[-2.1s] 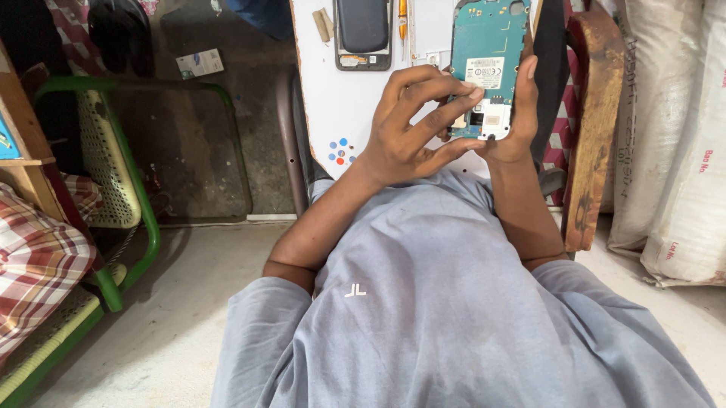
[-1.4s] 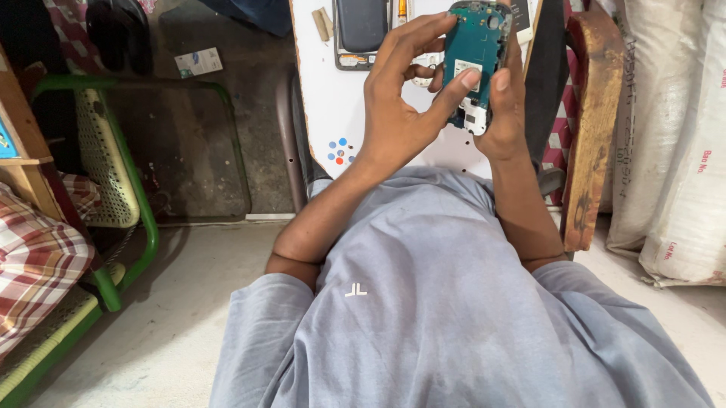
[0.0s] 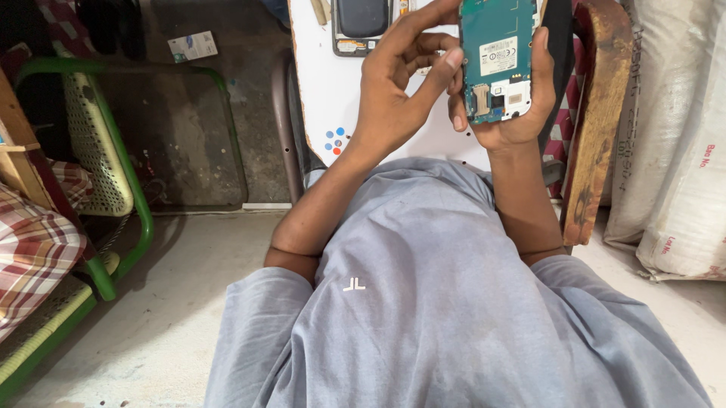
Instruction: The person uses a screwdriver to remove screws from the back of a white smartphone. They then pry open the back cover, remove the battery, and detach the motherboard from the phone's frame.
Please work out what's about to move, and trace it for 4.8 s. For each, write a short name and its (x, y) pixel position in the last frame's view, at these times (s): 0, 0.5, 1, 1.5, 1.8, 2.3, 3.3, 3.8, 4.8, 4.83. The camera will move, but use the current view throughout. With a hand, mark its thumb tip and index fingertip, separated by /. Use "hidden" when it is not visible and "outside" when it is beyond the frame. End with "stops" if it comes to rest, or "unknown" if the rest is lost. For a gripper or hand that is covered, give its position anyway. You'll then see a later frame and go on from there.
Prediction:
green phone motherboard: (498, 51) (498, 48) (471, 46) (469, 55) (469, 62) (465, 67) (464, 77) (465, 78) (461, 90) (462, 90)
black and silver phone frame: (500, 53) (500, 51) (488, 46) (478, 53) (481, 61) (486, 68) (488, 78) (489, 81) (481, 87) (481, 87)
left hand: (451, 59)/(449, 16) (430, 85)/(428, 52) (475, 56)/outside (468, 61)/outside (469, 64)/(451, 4) (475, 82)/(449, 21) (482, 80)/(455, 19) (479, 80)/(460, 15) (467, 97)/(455, 31) (467, 99)/(455, 32)
right hand: (553, 33)/(472, 44) (554, 35)/(476, 51) (503, 60)/(490, 7) (486, 68)/(482, 14) (492, 74)/(487, 18) (492, 89)/(491, 21) (497, 99)/(500, 31) (493, 110)/(499, 35) (485, 125)/(499, 42) (485, 127)/(499, 42)

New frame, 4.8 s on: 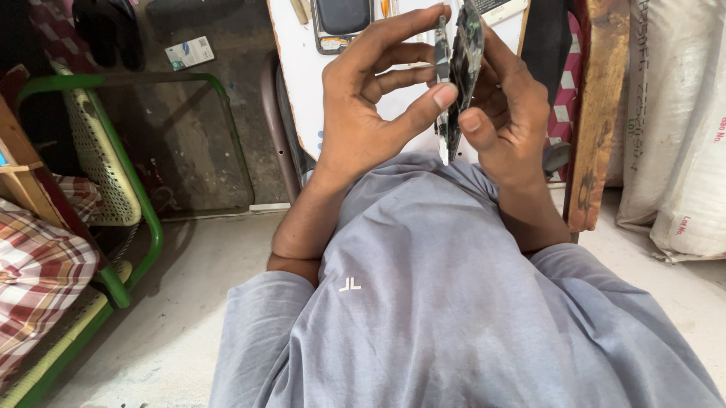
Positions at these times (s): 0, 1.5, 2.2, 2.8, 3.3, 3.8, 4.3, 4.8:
green phone motherboard: (442, 84) (429, 203) (436, 203) (399, 118) (384, 105) (386, 100) (379, 99) (405, 122)
black and silver phone frame: (464, 79) (508, 208) (521, 197) (473, 132) (454, 126) (455, 112) (452, 107) (466, 108)
left hand: (449, 93)/(430, 23) (426, 277)/(433, 298) (441, 284)/(431, 297) (373, 163)/(369, 147) (397, 131)/(378, 68) (393, 119)/(353, 75) (388, 117)/(341, 88) (417, 131)/(360, 75)
right hand: (468, 123)/(481, 28) (549, 212)/(551, 198) (499, 152)/(521, 171) (448, 113)/(461, 106) (445, 114)/(448, 110) (429, 108)/(464, 76) (477, 128)/(477, 83) (450, 116)/(481, 105)

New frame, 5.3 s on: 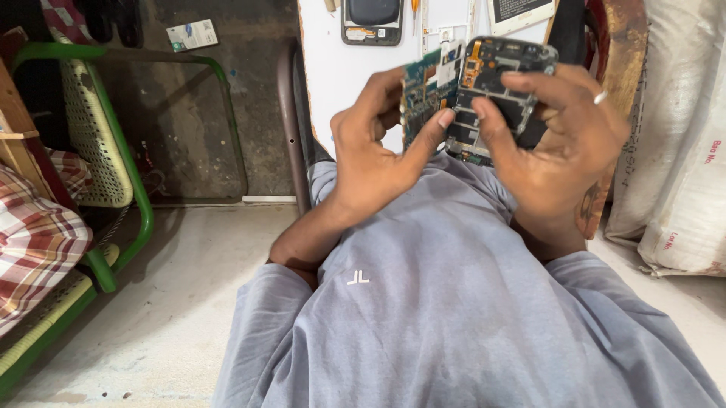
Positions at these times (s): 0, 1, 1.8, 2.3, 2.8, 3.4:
green phone motherboard: (429, 96) (436, 81) (430, 81) (427, 80) (428, 79) (413, 81)
black and silver phone frame: (497, 102) (501, 101) (494, 110) (489, 109) (485, 107) (511, 94)
left hand: (446, 112)/(422, 69) (440, 111)/(439, 98) (438, 107)/(438, 91) (438, 104)/(435, 89) (437, 102)/(431, 91) (425, 104)/(406, 62)
right hand: (477, 99)/(513, 76) (478, 99)/(540, 24) (472, 109)/(481, 83) (467, 99)/(480, 65) (462, 99)/(473, 79) (515, 72)/(523, 42)

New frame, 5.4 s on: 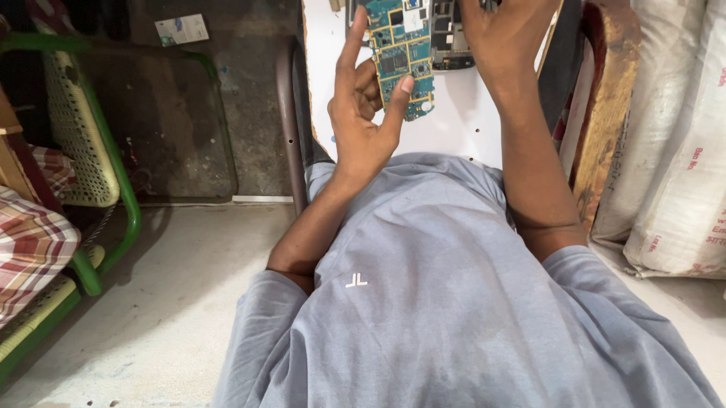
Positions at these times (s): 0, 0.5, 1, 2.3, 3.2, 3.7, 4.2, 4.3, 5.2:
green phone motherboard: (400, 54) (444, 44) outside outside outside outside outside outside outside
left hand: (407, 82)/(352, 21) (431, 68)/(411, 17) outside (445, 13)/outside (441, 20)/outside (446, 23)/outside (444, 26)/outside (444, 26)/outside (360, 72)/(355, 62)

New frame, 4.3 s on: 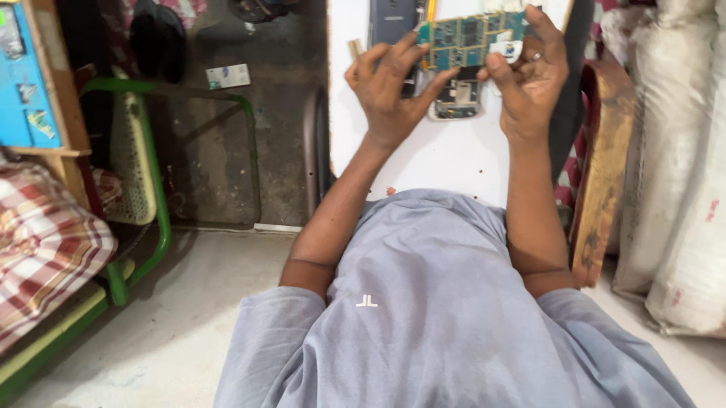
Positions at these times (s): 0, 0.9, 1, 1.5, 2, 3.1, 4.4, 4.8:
green phone motherboard: (472, 41) (492, 34) (487, 44) (474, 93) (465, 106) (480, 179) (507, 12) outside
left hand: (451, 78)/(423, 49) (378, 111)/(375, 102) (387, 115)/(384, 107) (464, 108)/(463, 91) (449, 124)/(454, 112) (453, 150)/(448, 136) (459, 2)/(456, 7) outside
right hand: (492, 60)/(529, 16) (515, 47)/(535, 17) (515, 50)/(528, 22) (514, 76)/(514, 64) (487, 99)/(490, 75) (513, 154)/(525, 115) outside outside

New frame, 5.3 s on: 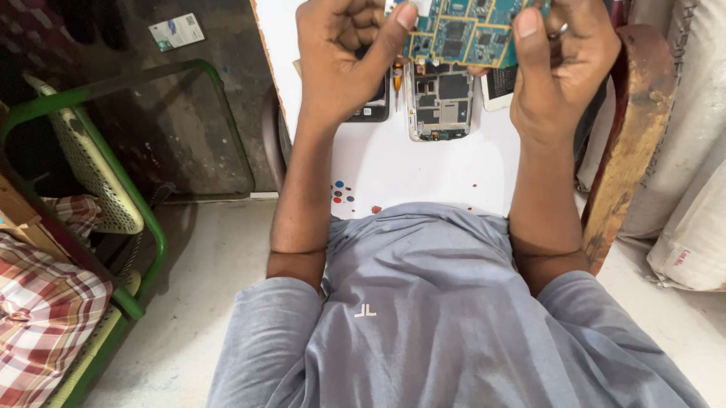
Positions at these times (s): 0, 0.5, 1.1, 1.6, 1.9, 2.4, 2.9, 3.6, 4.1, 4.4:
green phone motherboard: (467, 28) (493, 48) (492, 45) (505, 47) (472, 65) (481, 69) (473, 73) (473, 65) (478, 78) (481, 78)
left hand: (404, 13)/(399, 1) (431, 39)/(426, 6) (426, 26)/(430, 27) (428, 47)/(426, 16) (423, 55)/(428, 33) (426, 63)/(419, 25) (430, 63)/(432, 21) (438, 49)/(427, 16) (455, 54)/(426, 43) (450, 55)/(429, 45)
right hand: (529, 23)/outside (513, 57)/(512, 37) (515, 56)/(518, 23) (521, 69)/(507, 36) (495, 76)/(501, 44) (491, 78)/(527, 30) (482, 79)/(499, 57) (475, 79)/(472, 48) (476, 81)/(472, 44) (474, 87)/(476, 48)

